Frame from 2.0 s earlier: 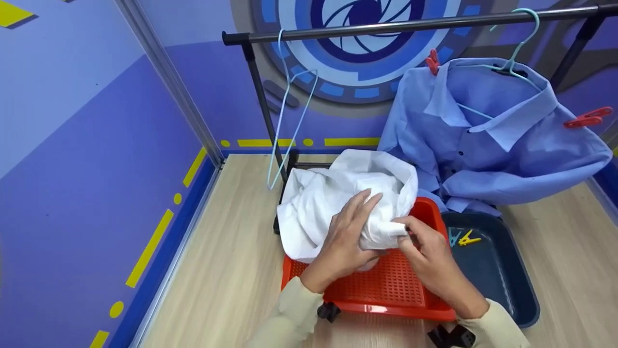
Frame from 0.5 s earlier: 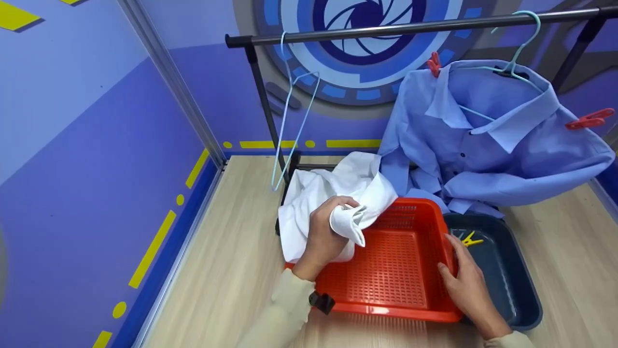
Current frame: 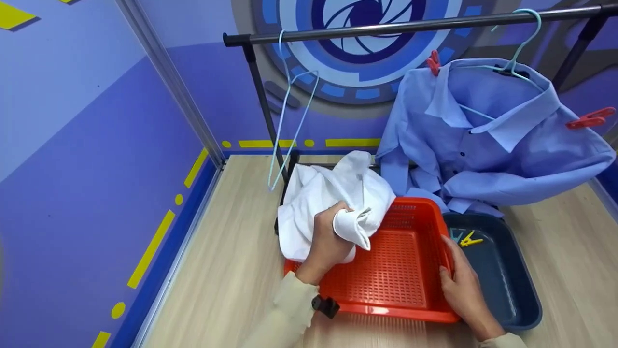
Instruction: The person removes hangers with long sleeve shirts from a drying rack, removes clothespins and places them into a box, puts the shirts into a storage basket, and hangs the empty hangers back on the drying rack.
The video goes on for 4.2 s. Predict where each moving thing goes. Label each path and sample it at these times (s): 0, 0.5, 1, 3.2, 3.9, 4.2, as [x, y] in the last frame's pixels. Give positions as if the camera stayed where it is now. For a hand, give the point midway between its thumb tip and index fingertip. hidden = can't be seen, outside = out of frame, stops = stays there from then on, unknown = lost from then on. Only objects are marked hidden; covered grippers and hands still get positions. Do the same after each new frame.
white shirt: [333, 201] [337, 208] [354, 221] [368, 218] [369, 211] [374, 209]
red plastic basket: [379, 263] [400, 271] [318, 277] [372, 277] stops
left hand: [359, 226] [386, 246] [411, 274] [410, 259] [369, 215] [346, 199]
right hand: [443, 253] [444, 255] [443, 254] [405, 241] [407, 235] [415, 234]

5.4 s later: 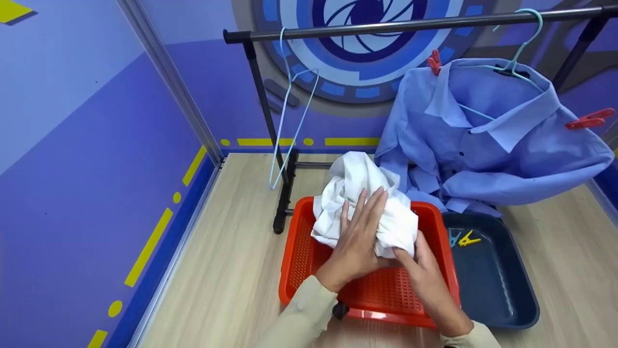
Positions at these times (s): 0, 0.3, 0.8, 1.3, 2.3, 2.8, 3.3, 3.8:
white shirt: [363, 201] [364, 201] [358, 198] [356, 197] [357, 197] [367, 209] [376, 219] [394, 231]
red plastic basket: [375, 282] [375, 282] [375, 282] [375, 282] [379, 268] [388, 282] [315, 265] [322, 251]
left hand: [397, 231] [400, 227] [389, 224] [383, 225] [387, 228] [398, 245] [408, 257] [425, 265]
right hand: [400, 233] [399, 233] [405, 237] [438, 243] [444, 255] stops

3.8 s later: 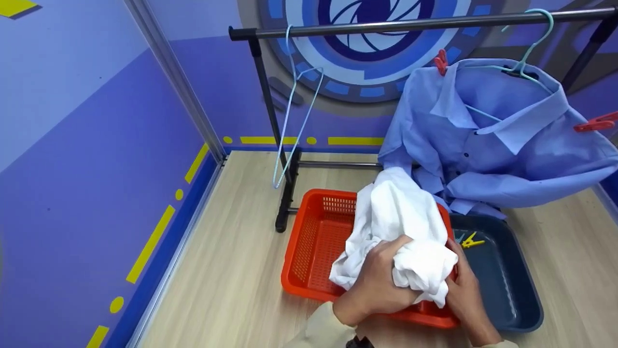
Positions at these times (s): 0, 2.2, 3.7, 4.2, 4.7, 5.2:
white shirt: [398, 232] [396, 260] [373, 241] [369, 245] [369, 246] [374, 245]
red plastic basket: [326, 251] [365, 296] stops
left hand: [429, 267] [388, 248] [316, 222] [312, 240] [314, 243] [326, 227]

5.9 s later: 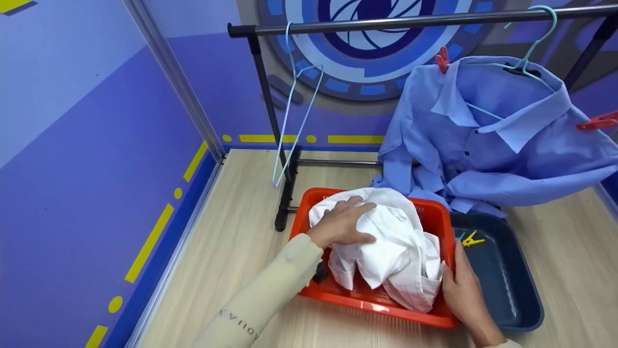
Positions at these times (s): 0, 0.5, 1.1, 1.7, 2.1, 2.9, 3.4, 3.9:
red plastic basket: [367, 295] [363, 297] [365, 210] [362, 209] stops
left hand: [378, 224] [375, 243] [368, 268] [369, 261] [369, 252] [361, 240] [326, 242] [302, 241]
right hand: [453, 254] [450, 252] [450, 247] [447, 245] [453, 242] [530, 207] [590, 172] outside

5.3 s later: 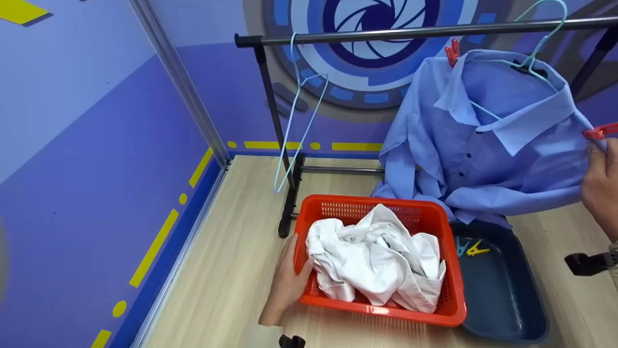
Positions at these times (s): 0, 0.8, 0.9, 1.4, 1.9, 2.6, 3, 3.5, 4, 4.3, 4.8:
blue long sleeve shirt: [492, 153] [476, 159] [472, 161] [452, 166] [430, 176] [410, 196] [406, 205] [406, 213] [407, 216] stops
teal plastic hanger: [528, 64] [504, 78] [497, 82] [468, 101] [441, 119] [410, 151] [403, 165] [392, 182] [382, 196] [376, 203] [372, 205]
red clothespin: [601, 131] [591, 150] [587, 154] [562, 172] [536, 185] [501, 211] [489, 223] [476, 235] [465, 244] [456, 252] [452, 258]
right hand: [593, 153] [582, 166] [579, 169] [556, 185] [532, 202] [500, 228] [488, 239] [477, 251] [470, 262] [465, 268] [461, 273]

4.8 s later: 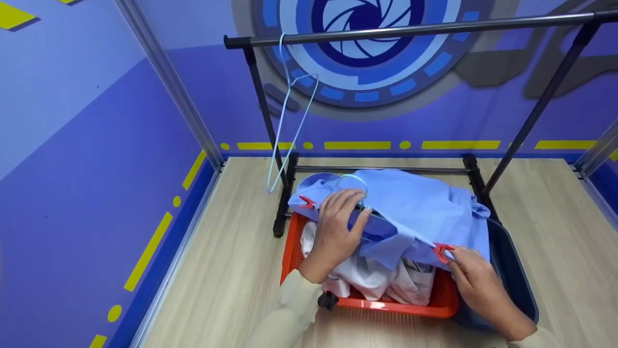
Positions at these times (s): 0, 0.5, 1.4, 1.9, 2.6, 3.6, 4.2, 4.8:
teal plastic hanger: [363, 202] [362, 201] [362, 201] [362, 201] [356, 198] [346, 195] stops
red clothespin: [442, 251] [438, 253] [438, 250] [437, 250] [442, 249] [498, 258] [490, 280] [471, 293]
left hand: [372, 206] [370, 211] [369, 211] [368, 212] [362, 208] [353, 207] [353, 207] [358, 208]
right hand: [451, 265] [441, 260] [440, 257] [442, 257] [450, 257] [497, 248] [485, 275] [482, 283]

